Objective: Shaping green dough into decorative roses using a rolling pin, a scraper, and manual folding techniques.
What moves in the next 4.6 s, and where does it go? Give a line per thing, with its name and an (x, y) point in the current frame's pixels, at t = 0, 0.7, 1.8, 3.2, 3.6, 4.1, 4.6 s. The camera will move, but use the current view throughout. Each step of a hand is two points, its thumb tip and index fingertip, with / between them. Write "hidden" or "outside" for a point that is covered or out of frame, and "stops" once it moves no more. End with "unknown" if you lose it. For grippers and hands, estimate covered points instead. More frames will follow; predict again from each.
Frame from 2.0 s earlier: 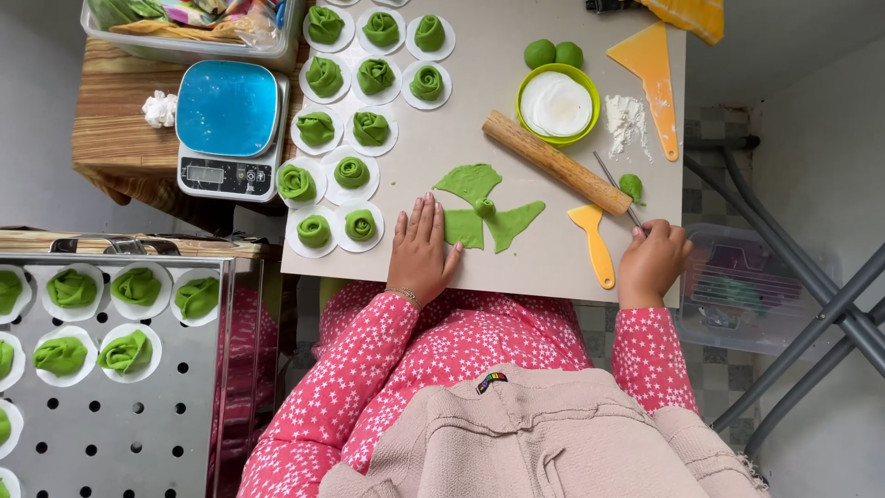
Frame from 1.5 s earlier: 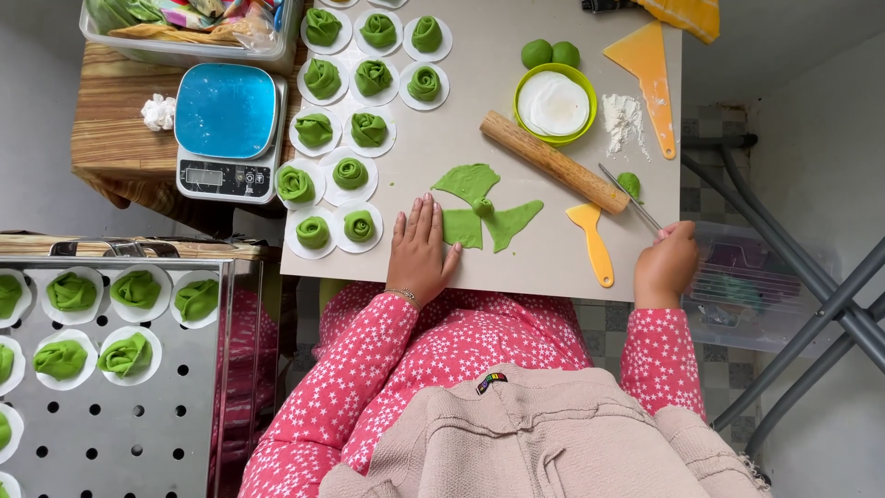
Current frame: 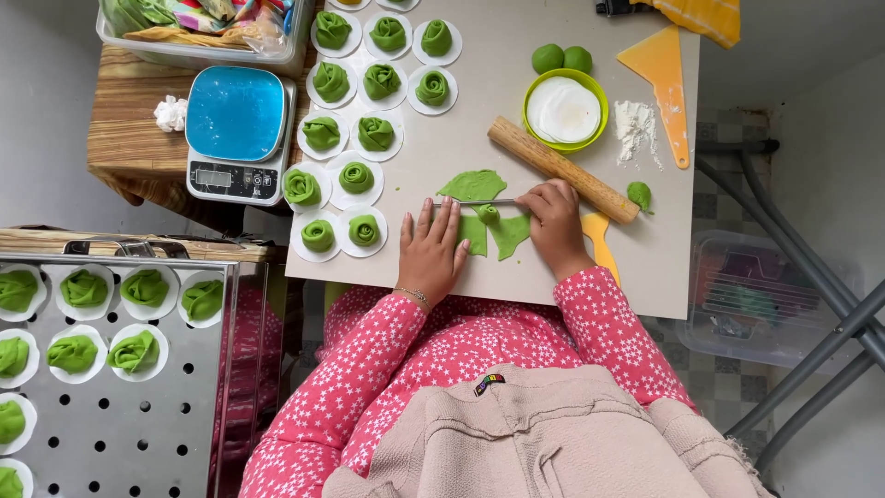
thin metal rod: (484, 202) (488, 197) (494, 190) (504, 185) (505, 181) (508, 178) (512, 176)
left hand: (466, 242)/(458, 205) (482, 234)/(459, 196) (484, 220)/(461, 180) (491, 216)/(475, 177) (495, 204)/(477, 169) (497, 192)/(481, 157) (491, 175)/(485, 148)
right hand: (530, 202)/(518, 204) (529, 201)/(519, 200) (533, 196)/(519, 192) (533, 192)/(525, 188) (536, 191)/(525, 185) (541, 190)/(527, 179) (543, 190)/(531, 178)

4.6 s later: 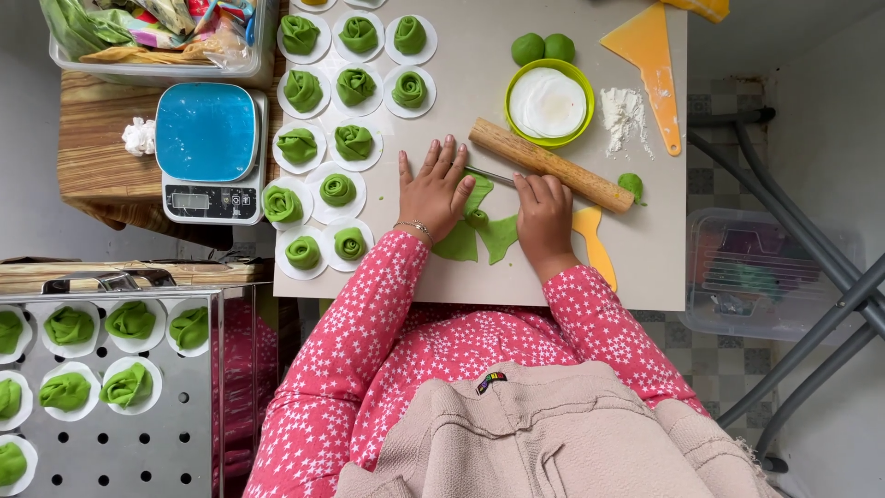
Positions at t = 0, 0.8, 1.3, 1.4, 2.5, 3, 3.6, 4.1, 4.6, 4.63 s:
thin metal rod: (495, 177) (484, 199) (487, 191) (489, 190) (495, 189) (482, 239) (481, 248) (481, 247) stops
left hand: (474, 178)/(466, 149) (472, 220)/(444, 180) (477, 204)/(456, 163) (479, 198)/(460, 159) (465, 207)/(453, 165) (457, 272)/(436, 222) (463, 273)/(453, 228) (460, 272)/(454, 230) stops
right hand: (529, 189)/(515, 179) (511, 208)/(502, 205) (513, 206)/(502, 198) (514, 204)/(504, 197) (523, 201)/(518, 197) (512, 251)/(506, 245) (510, 265)/(508, 258) (510, 262)/(509, 255) (507, 257)/(504, 250) (506, 255)/(504, 249)

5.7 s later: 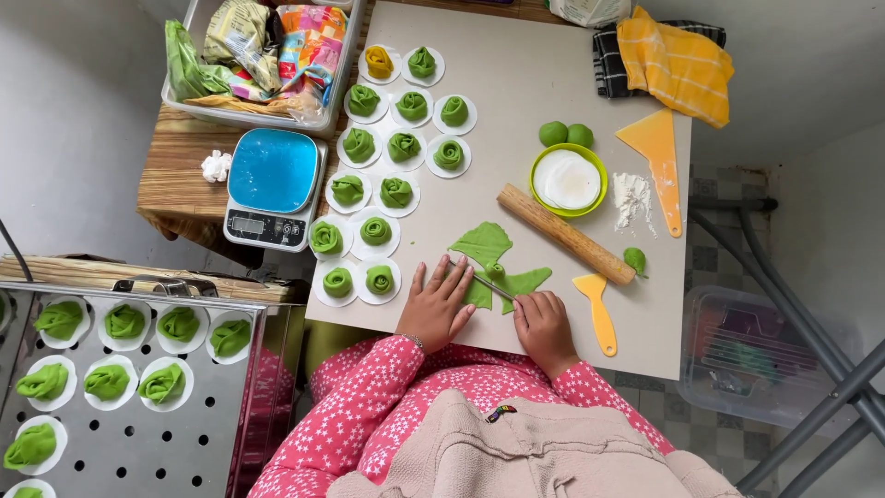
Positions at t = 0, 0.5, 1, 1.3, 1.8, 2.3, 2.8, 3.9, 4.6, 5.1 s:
thin metal rod: (491, 285) (493, 290) (496, 290) (494, 292) (490, 291) (484, 293) (484, 294) (480, 300) stops
left hand: (473, 306)/(473, 271) (482, 308)/(478, 271) (482, 310)/(482, 274) (481, 311)/(486, 279) (476, 311)/(484, 283) (477, 312)/(488, 288) (475, 310)/(484, 289) (473, 316)/(483, 292) (472, 316)/(477, 298) (473, 318)/(475, 299)
right hand: (516, 304)/(517, 300) (517, 313)/(510, 304) (516, 315)/(509, 305) (515, 318)/(507, 308) (512, 325)/(501, 312) (506, 328)/(496, 318) (506, 330)/(495, 320) (503, 332)/(489, 323) stops

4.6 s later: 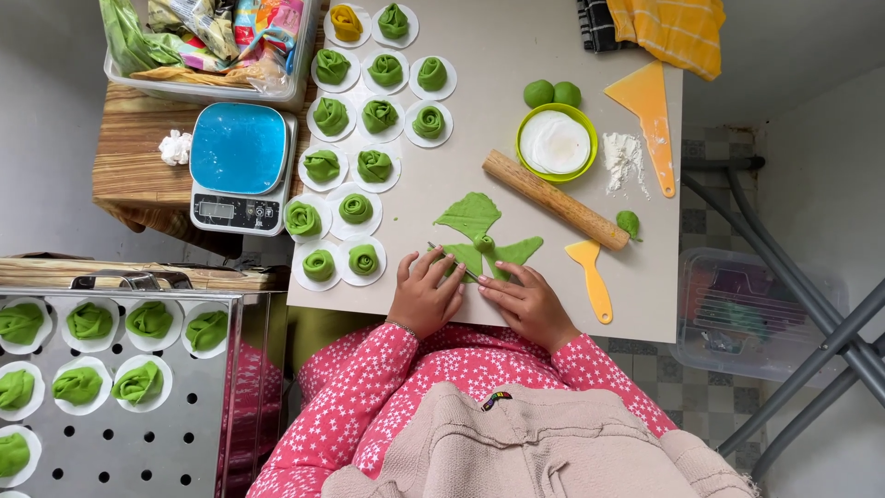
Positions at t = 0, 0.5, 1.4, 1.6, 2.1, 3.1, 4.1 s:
thin metal rod: (465, 273) (463, 274) (461, 277) (461, 278) (458, 280) (540, 232) (466, 269)
left hand: (462, 286)/(466, 268) (463, 288)/(464, 268) (460, 289)/(461, 272) (461, 290)/(461, 270) (457, 291)/(455, 275) (444, 282)/(443, 263) (453, 293)/(451, 258)
right hand: (495, 299)/(480, 289) (492, 303)/(478, 294) (489, 305)/(477, 297) (490, 305)/(476, 295) (489, 308)/(474, 299) (547, 279)/(540, 260) (502, 280)/(488, 272)

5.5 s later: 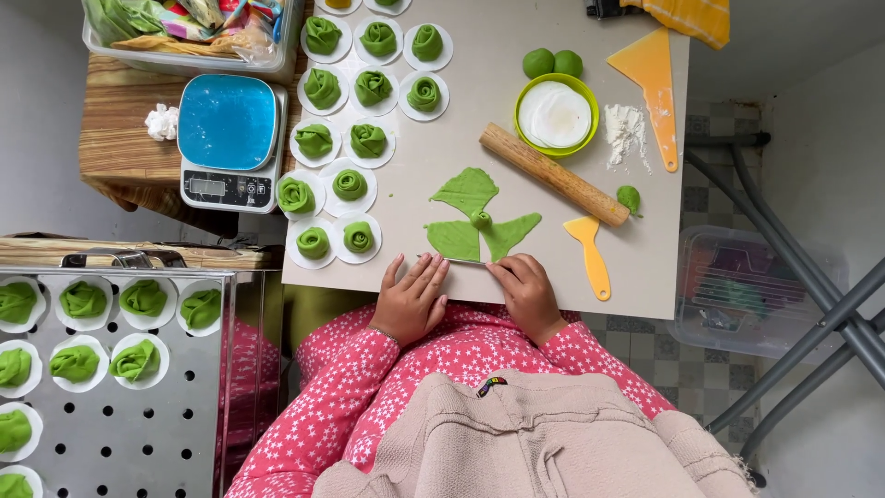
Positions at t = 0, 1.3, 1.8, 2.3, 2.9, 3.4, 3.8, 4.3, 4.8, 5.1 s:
thin metal rod: (466, 261) (502, 232) (503, 235) (510, 236) (518, 239) (525, 241) (526, 244) (533, 251) (546, 253) (562, 238)
left hand: (445, 296)/(451, 263) (483, 291)/(489, 257) (490, 295)/(500, 259) (494, 293)/(503, 261) (505, 298)/(518, 264) (514, 307)/(522, 272) (505, 300)/(518, 272) (510, 306)/(525, 281) stops
right hand: (500, 273)/(488, 265) (498, 267)/(499, 252) (499, 245)/(492, 222) (503, 243)/(505, 224) (511, 243)/(510, 225) (513, 245)/(522, 225) (515, 242)/(521, 221) (523, 240)/(535, 225) (535, 240)/(542, 221) (558, 236)/(560, 226)

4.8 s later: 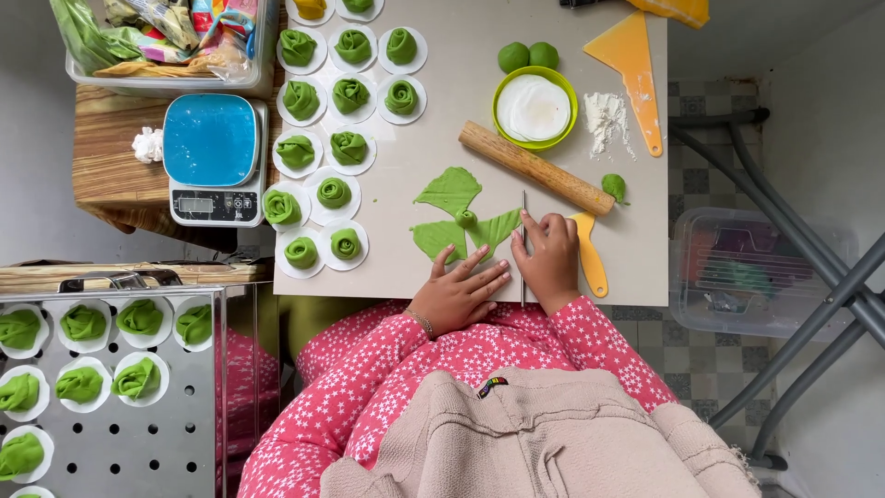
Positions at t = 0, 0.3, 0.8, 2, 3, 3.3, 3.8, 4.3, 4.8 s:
thin metal rod: (524, 245) (541, 229) (554, 223) (538, 214) stops
wooden rolling pin: (536, 169) (536, 169) (536, 169) (526, 191) (480, 225) (479, 227) (485, 226) (494, 227) (506, 230)
left hand: (494, 303)/(510, 276) (494, 302)/(509, 276) (483, 293)/(492, 268) (482, 292)/(489, 266) (481, 291)/(465, 284) (484, 297)/(456, 286) (480, 295)/(480, 254) (498, 306)/(501, 259) (506, 321)/(511, 272)
right hand: (518, 233)/(524, 213) (541, 227)/(543, 217) (553, 224)/(556, 218) (530, 236)/(541, 227) (517, 215)/(515, 191) (489, 209)/(480, 179) (488, 215)/(487, 180) (485, 211)/(489, 172) (513, 215)/(507, 179)

